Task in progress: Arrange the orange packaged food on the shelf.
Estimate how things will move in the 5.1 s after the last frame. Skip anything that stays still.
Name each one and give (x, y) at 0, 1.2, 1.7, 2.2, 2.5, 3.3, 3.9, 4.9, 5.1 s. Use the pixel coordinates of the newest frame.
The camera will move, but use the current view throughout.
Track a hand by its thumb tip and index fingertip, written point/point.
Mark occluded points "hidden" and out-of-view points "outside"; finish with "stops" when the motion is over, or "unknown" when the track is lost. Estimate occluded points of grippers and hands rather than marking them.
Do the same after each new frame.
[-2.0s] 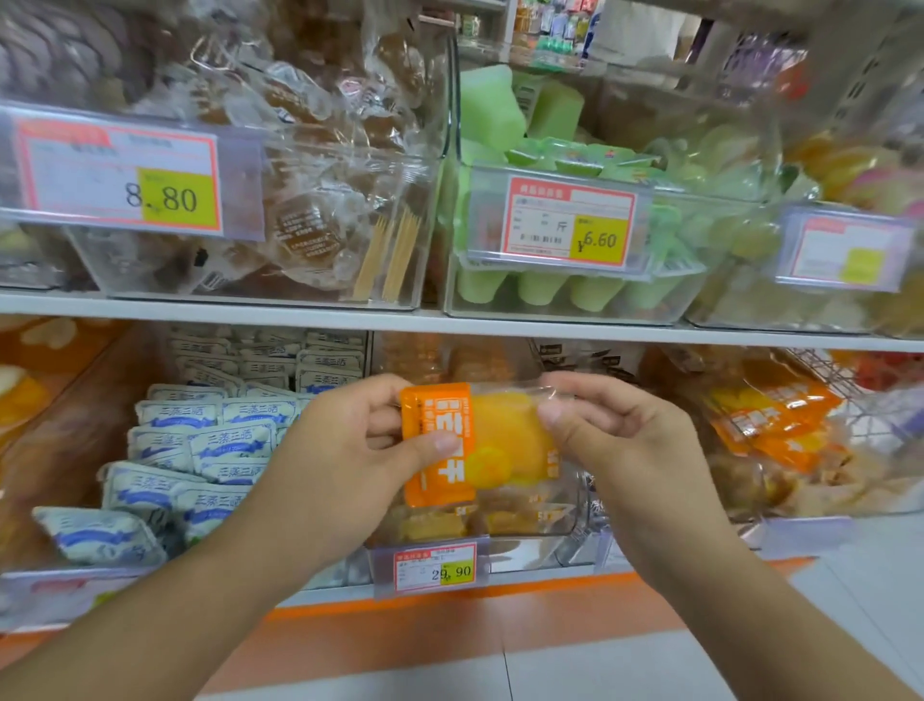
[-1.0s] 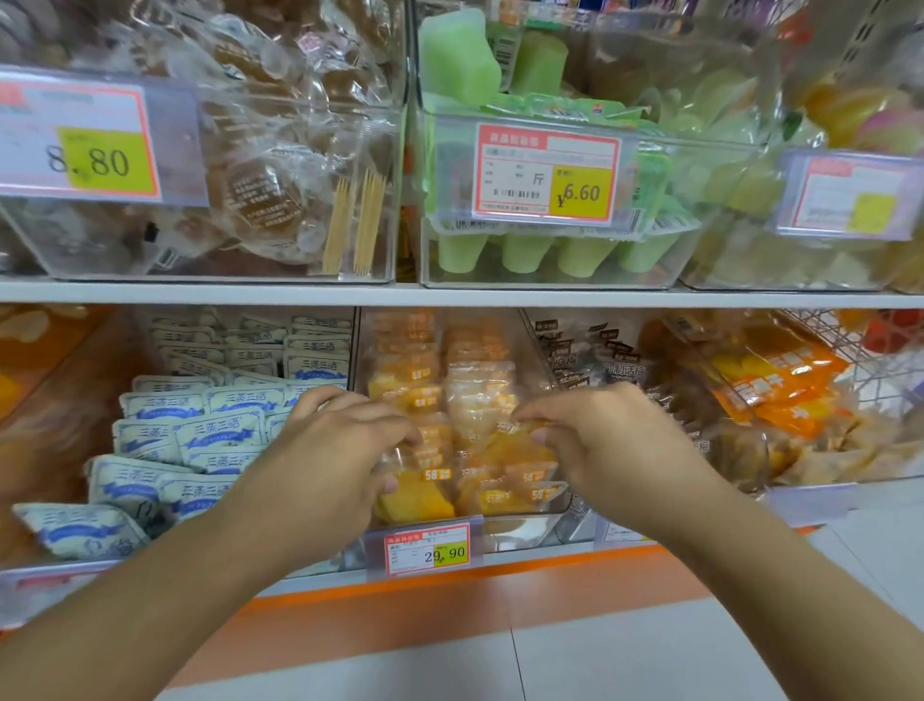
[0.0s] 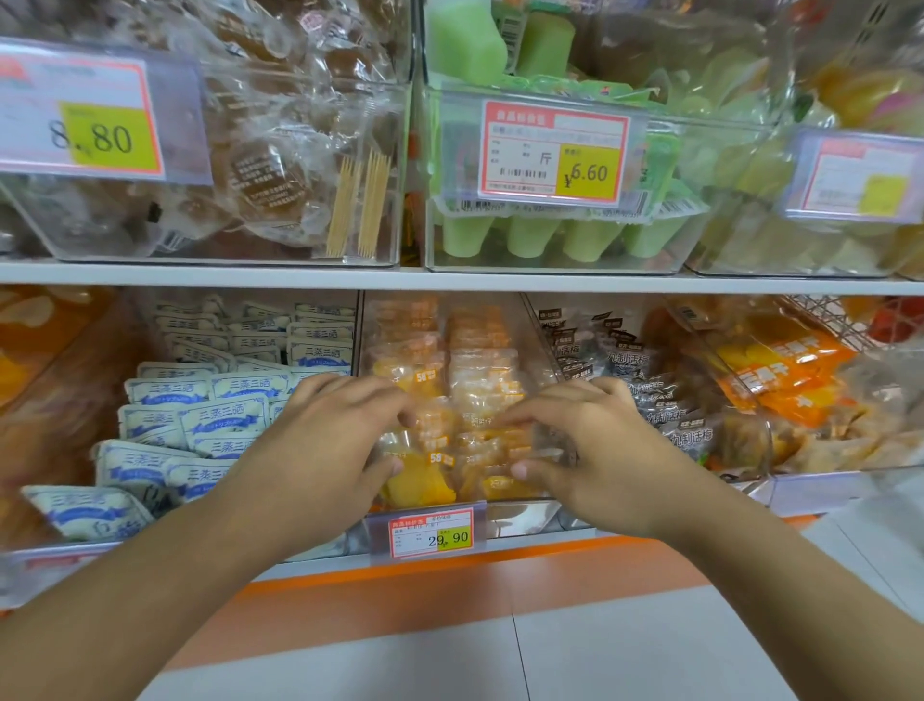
left hand: (410, 459)/(419, 431) (476, 368)/(484, 354) (489, 356)/(489, 352) (496, 389)/(507, 375) (496, 407)/(513, 395) (492, 398)/(519, 394) (485, 383)/(486, 370) (476, 340)/(497, 338) (483, 344)/(490, 360)
right hand: (510, 467)/(497, 421) (522, 452)/(546, 351) (528, 452)/(545, 354) (531, 455)/(543, 346) (528, 450)/(540, 346) (518, 412)/(513, 346) (510, 408)/(506, 401) (536, 397)/(526, 348) (539, 398)/(528, 352)

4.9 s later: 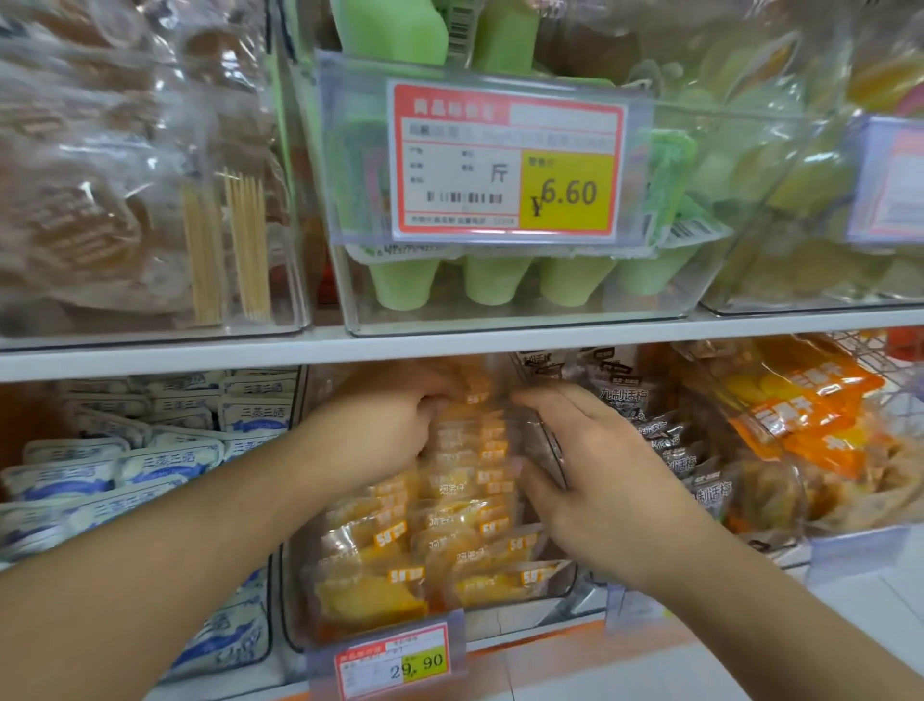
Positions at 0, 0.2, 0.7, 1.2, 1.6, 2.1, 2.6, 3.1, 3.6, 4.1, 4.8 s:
orange dried mango packet: hidden hidden hidden hidden hidden (341, 481) (341, 481) (341, 481) (341, 481) (347, 500) (338, 484)
left hand: (446, 391)/(471, 385) (455, 393)/(465, 412) (453, 385)/(462, 390) (449, 386)/(459, 389) (401, 535)/(408, 510) (313, 603)/(334, 593) (408, 568)/(389, 455) (398, 607)/(378, 525) (392, 620)/(405, 522) (320, 677)/(358, 554) (334, 683)/(363, 552)
right hand: (520, 464)/(505, 401) (524, 463)/(508, 406) (529, 471)/(513, 409) (531, 464)/(513, 408) (491, 563)/(463, 469) (479, 564)/(471, 517) (471, 560)/(464, 503) (474, 568)/(470, 493) (424, 456)/(396, 434) (381, 466)/(372, 466) (397, 434)/(381, 430)

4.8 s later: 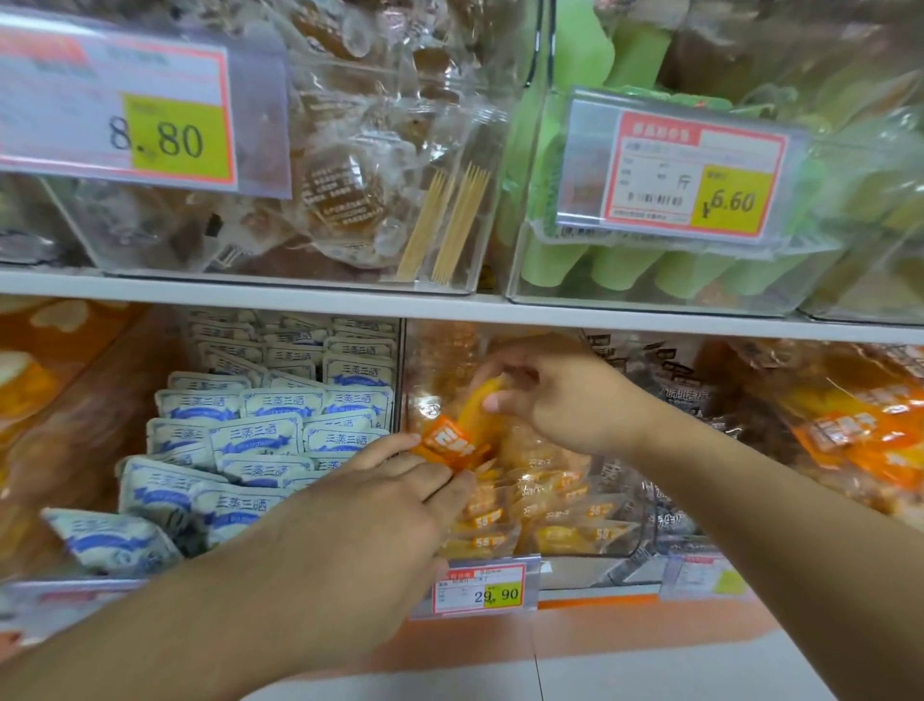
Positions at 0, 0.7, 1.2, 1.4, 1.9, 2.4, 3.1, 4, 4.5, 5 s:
orange dried mango packet: (465, 425) (449, 450) (451, 443) (450, 442) (435, 439) (442, 425) (448, 420) (439, 422) (429, 450) (442, 460)
left hand: (435, 591)/(457, 493) (436, 574)/(455, 484) (434, 572)/(456, 487) (432, 575)/(455, 487) (428, 568)/(450, 479) (413, 591)/(434, 500) (429, 565)/(453, 488) (421, 513)/(454, 482) unknown
right hand: (487, 399)/(476, 393) (452, 436)/(442, 435) (461, 423)/(450, 409) (458, 430)/(437, 381) (449, 460)/(469, 416) (445, 420)/(454, 384) (448, 413)/(434, 371) (455, 408)/(445, 400) (457, 447)/(422, 446) (464, 477)/(402, 447)

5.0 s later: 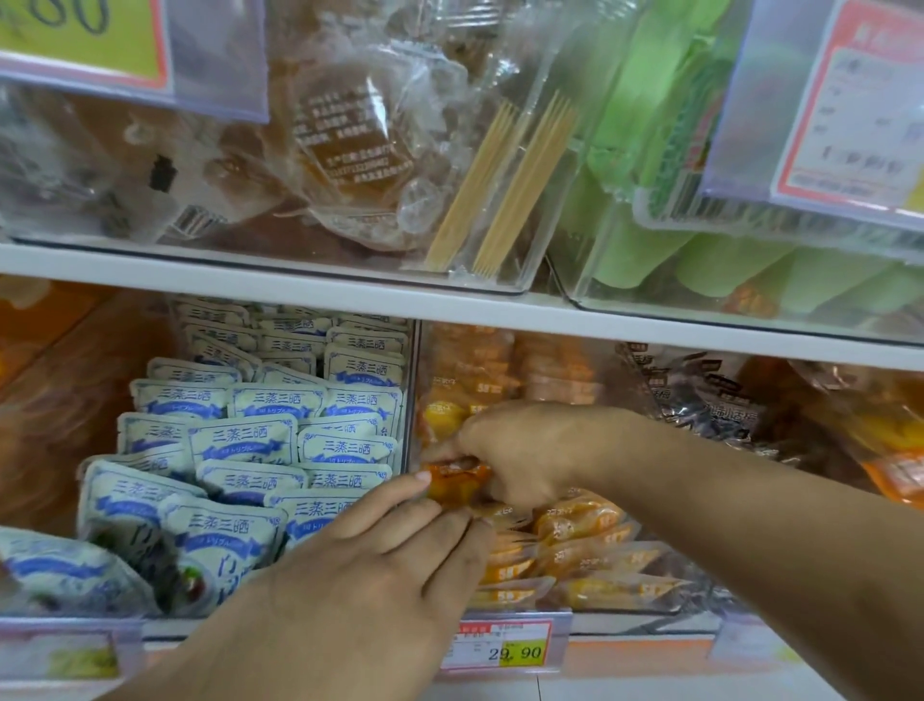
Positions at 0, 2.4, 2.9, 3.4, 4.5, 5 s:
orange dried mango packet: (458, 481) (456, 490) (441, 472) (464, 429) (489, 452) (471, 432)
left hand: (437, 558)/(468, 528) (457, 564)/(480, 526) unknown
right hand: (478, 495)/(409, 455) (465, 502)/(438, 484) (461, 463)/(448, 461) (480, 428)/(479, 419) (533, 431)/(511, 414) (498, 439)/(493, 414)

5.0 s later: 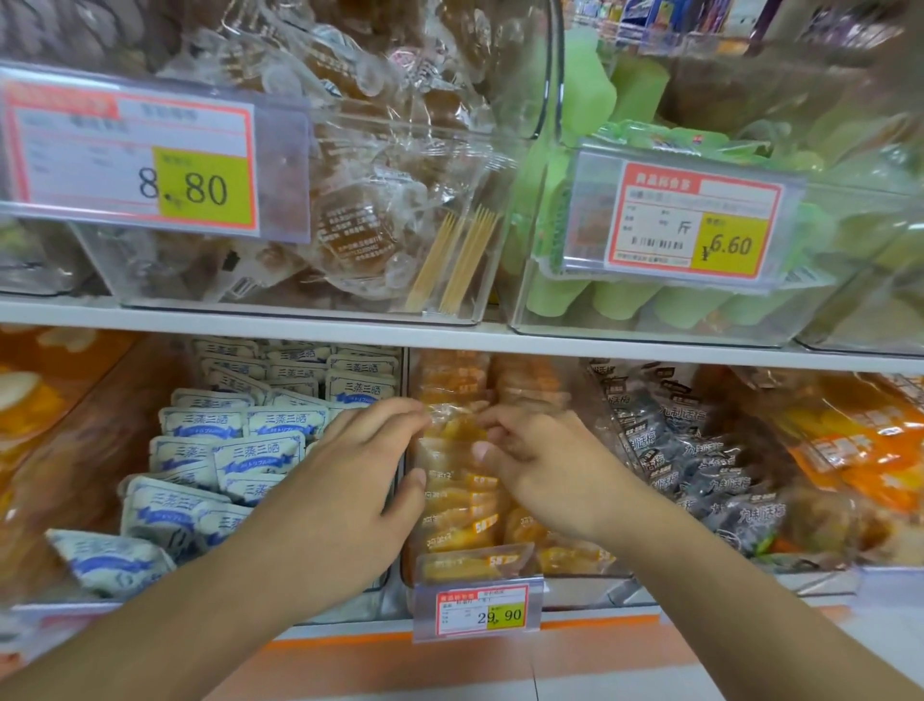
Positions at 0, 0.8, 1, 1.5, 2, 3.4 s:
left hand: (427, 461)/(442, 406) (430, 476)/(448, 478) (438, 485)/(446, 500) (440, 486)/(456, 424) (480, 561)/(459, 440) (493, 526)/(482, 459)
right hand: (475, 442)/(472, 422) (468, 529)/(479, 511) (492, 449)/(484, 433) (485, 474)/(473, 483) (487, 564)/(472, 455) (560, 549)/(547, 434)

